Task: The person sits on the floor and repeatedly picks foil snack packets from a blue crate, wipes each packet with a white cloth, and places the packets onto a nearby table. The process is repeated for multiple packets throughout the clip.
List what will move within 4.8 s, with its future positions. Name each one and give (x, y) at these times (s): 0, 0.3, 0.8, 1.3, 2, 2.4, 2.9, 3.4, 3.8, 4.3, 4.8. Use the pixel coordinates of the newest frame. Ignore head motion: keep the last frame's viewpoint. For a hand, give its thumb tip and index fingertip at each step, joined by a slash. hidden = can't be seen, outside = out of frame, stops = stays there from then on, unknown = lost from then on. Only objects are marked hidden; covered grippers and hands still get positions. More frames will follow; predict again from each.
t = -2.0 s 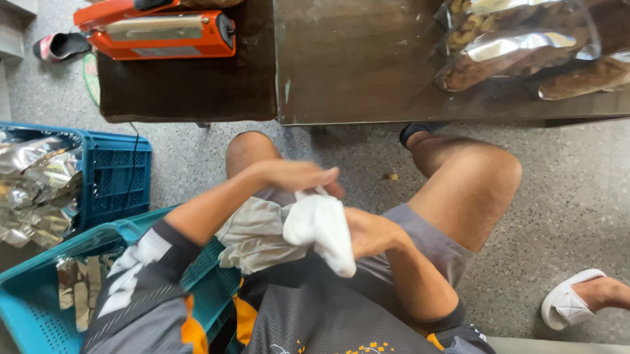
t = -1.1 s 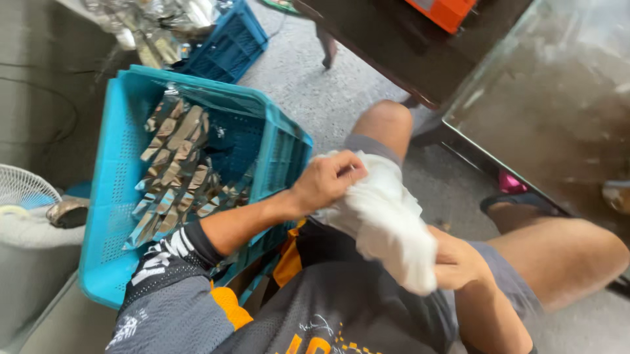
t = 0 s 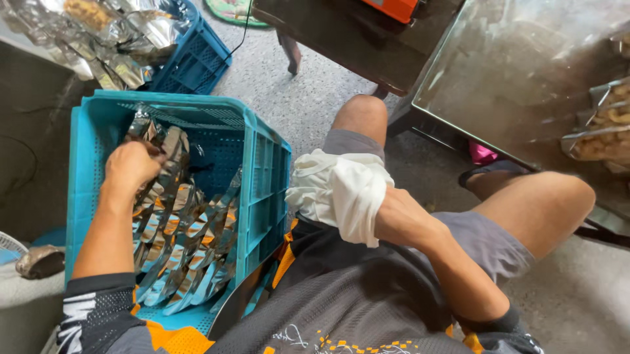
white cloth: (343, 195) (347, 194) (368, 183) (387, 176) (408, 171) (395, 189) (413, 181) (413, 191) (411, 190) (408, 185) (413, 187)
foil snack packet: (165, 152) (177, 155) (191, 128) (354, 161) (361, 159) (373, 172) (370, 175) (373, 168) (372, 172) (358, 183) (392, 177)
left hand: (170, 160)/(157, 153) (199, 171)/(193, 154) (181, 153)/(185, 137) (347, 178)/(346, 180) (340, 177)/(343, 170) (379, 181)/(385, 143) (384, 184)/(382, 153) (383, 161)/(370, 159) (389, 161)/(381, 164) (410, 173)/(399, 176) (396, 189)/(388, 156)
right hand: (361, 222)/(347, 191) (355, 231)/(338, 184) (364, 208)/(355, 174) (346, 185)/(353, 152) (359, 184)/(374, 147) (377, 219)/(374, 190) (398, 173)/(403, 156) (400, 197)/(406, 174) (391, 194)/(398, 178) (407, 177)/(401, 173) (411, 201)/(405, 185)

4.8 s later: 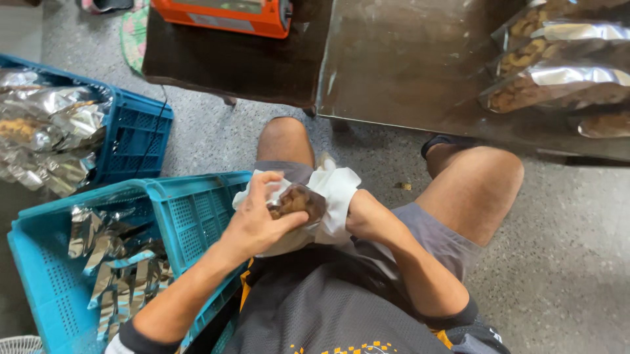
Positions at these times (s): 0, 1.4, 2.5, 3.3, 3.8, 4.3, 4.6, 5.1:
white cloth: (330, 202) (364, 181) (268, 220) (284, 208) (302, 210) (323, 181) (327, 190) (329, 193)
foil snack packet: hidden hidden (135, 267) (235, 234) (280, 190) (281, 194) (284, 192) (290, 189)
right hand: (332, 216)/(322, 202) (368, 189)/(362, 176) (298, 252)/(277, 201) (256, 231)/(245, 198) (291, 236)/(279, 190) (303, 192)/(305, 176) (318, 192)/(317, 178) (331, 195)/(324, 183)

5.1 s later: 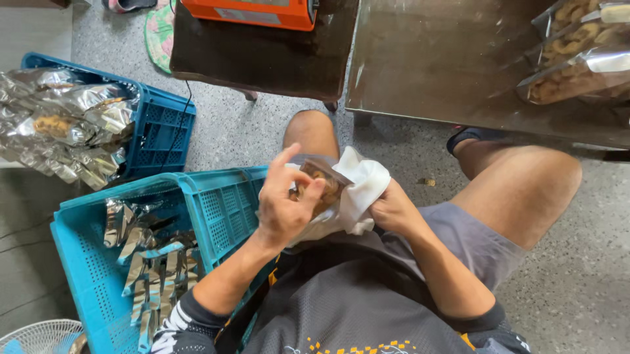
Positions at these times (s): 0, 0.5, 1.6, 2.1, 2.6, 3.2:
white cloth: (354, 192) (353, 195) (339, 186) (351, 200) (333, 184) (355, 189)
foil snack packet: (317, 187) (320, 193) (283, 209) (324, 192) (281, 170) (316, 137)
left hand: (327, 179)/(310, 173) (331, 176)/(322, 182) (328, 184)/(326, 184) (329, 204)/(313, 171) (311, 179)/(301, 157) (288, 126)/(305, 113)
right hand: (356, 194)/(350, 182) (343, 208)/(343, 194) (342, 196)/(344, 192) (360, 193)/(355, 190) (324, 190)/(323, 174) (361, 177)/(359, 162)

